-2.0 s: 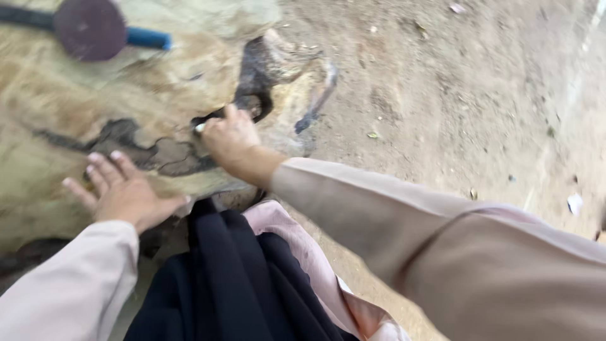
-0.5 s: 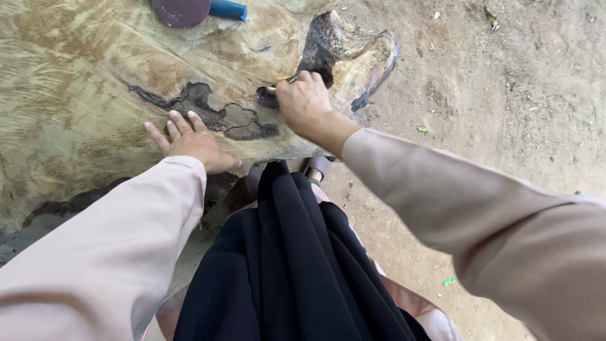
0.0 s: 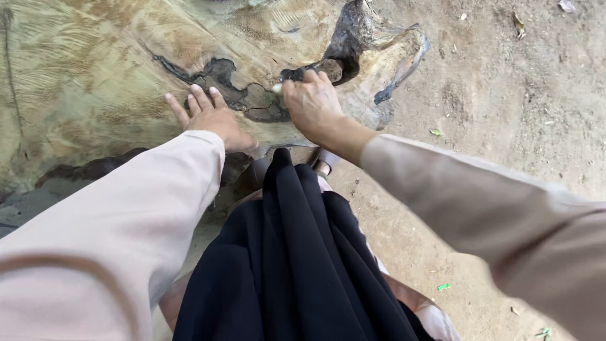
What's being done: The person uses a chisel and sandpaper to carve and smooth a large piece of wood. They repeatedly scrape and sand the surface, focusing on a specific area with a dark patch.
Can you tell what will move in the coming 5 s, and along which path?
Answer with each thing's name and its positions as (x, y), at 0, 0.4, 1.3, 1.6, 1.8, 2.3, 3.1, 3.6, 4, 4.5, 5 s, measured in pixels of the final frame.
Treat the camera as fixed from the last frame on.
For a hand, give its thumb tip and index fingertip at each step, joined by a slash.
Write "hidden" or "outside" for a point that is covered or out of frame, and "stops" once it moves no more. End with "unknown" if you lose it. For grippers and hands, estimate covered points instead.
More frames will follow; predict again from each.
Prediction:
round dark sanding disc: (279, 88) (258, 120) (309, 76) (311, 77) (309, 72) (331, 68) (315, 74) (309, 72) (324, 60) (311, 85) (305, 81)
left hand: (253, 146)/(209, 90) (258, 148)/(211, 88) (253, 141)/(212, 85) (254, 139)/(212, 82) (254, 141)/(212, 83) (253, 138)/(212, 79) (249, 139)/(211, 82) (247, 137)/(211, 80) (244, 138)/(210, 81) (246, 138)/(210, 84) (240, 141)/(210, 87)
right hand: (295, 99)/(297, 97) (280, 111)/(282, 110) (318, 81)/(329, 83) (319, 81)/(325, 80) (326, 72)/(334, 74) (333, 71)/(335, 70) (319, 80)/(323, 77) (321, 72)/(323, 71) (334, 63)/(333, 61) (304, 88)/(324, 89) (312, 90)/(318, 83)

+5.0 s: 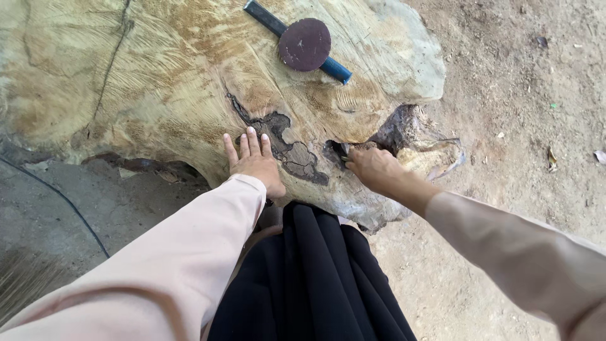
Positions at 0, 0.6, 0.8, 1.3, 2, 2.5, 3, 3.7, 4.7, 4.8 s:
round dark sanding disc: (345, 153) (345, 155) (349, 153) (349, 152) (351, 153) (349, 150) (349, 159) (353, 159) (348, 154) (353, 163)
right hand: (348, 164)/(356, 159) (352, 161)/(363, 161) (360, 155)/(368, 160) (350, 160)/(362, 159) (359, 156)/(372, 164) (352, 161)/(363, 164) (354, 166)/(366, 167) (368, 167)/(376, 168) (364, 167)/(367, 163) (370, 171)/(372, 165)

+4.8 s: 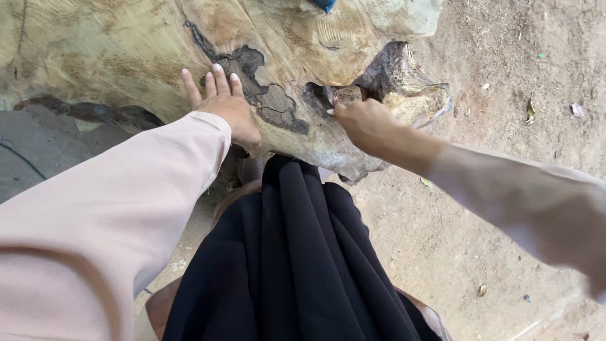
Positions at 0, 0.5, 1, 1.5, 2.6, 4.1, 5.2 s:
round dark sanding disc: (332, 110) (312, 120) (348, 100) (339, 105) (378, 62) (392, 51) (403, 56)
right hand: (350, 118)/(353, 113) (320, 129)/(320, 126) (361, 106)/(358, 106) (347, 106)/(351, 110) (397, 61)/(398, 55) (417, 55)/(407, 48) (419, 55)/(418, 51)

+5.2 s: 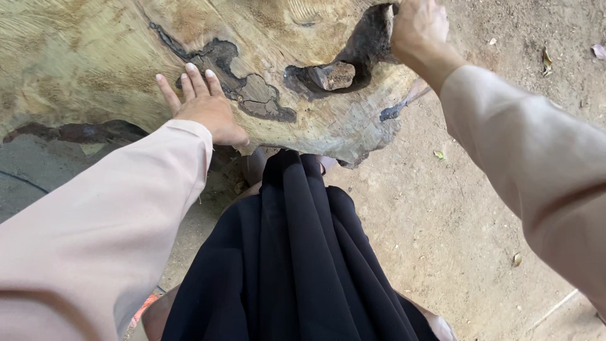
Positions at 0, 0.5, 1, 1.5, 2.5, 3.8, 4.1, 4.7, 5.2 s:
round dark sanding disc: (391, 21) (380, 44) (402, 41) (399, 19) (401, 27) (403, 25) (413, 25) (393, 52) (406, 38)
left hand: (243, 144)/(205, 73) (246, 147)/(204, 73) (243, 145)/(204, 72) (244, 139)/(202, 72) (243, 128)/(196, 71) (251, 122)/(200, 71) (308, 123)/(290, 48) (290, 118)/(296, 60) (289, 120)/(295, 62)
right hand: (408, 16)/(406, 12) (391, 34)/(400, 32) (405, 37)/(406, 37) (405, 28)/(407, 29) (397, 36)/(388, 37) (408, 26)/(414, 26) (406, 29)/(418, 26) (396, 42)/(402, 39) (403, 41)/(409, 47)

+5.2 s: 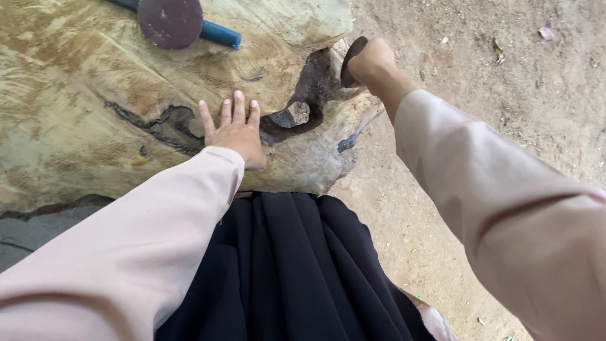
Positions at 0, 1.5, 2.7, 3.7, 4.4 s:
round dark sanding disc: (353, 62) (330, 64) (331, 54) (297, 86) (323, 65)
left hand: (255, 155)/(253, 100) (258, 156)/(255, 100) (249, 169)/(249, 108) stops
right hand: (350, 65)/(357, 68) (336, 79)/(327, 77) (323, 74)/(327, 73) (301, 100)/(304, 106) (314, 79)/(315, 89)

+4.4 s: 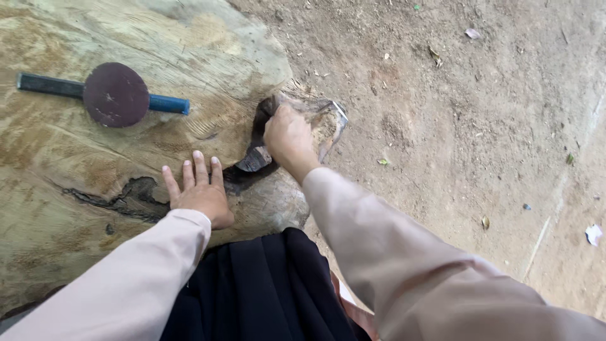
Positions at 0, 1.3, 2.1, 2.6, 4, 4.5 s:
round dark sanding disc: (275, 104) (259, 94) (263, 112) (265, 138) (255, 154) hidden
left hand: (221, 215)/(212, 158) (224, 204)/(215, 148) (221, 204)/(215, 145) (230, 162)/(218, 102) (188, 200)/(160, 149) (183, 197)/(162, 147)
right hand: (268, 118)/(272, 126) (275, 107)/(279, 100) (276, 123)/(277, 124) (261, 139)/(274, 133) (251, 147)/(261, 150) (251, 135)/(256, 148)

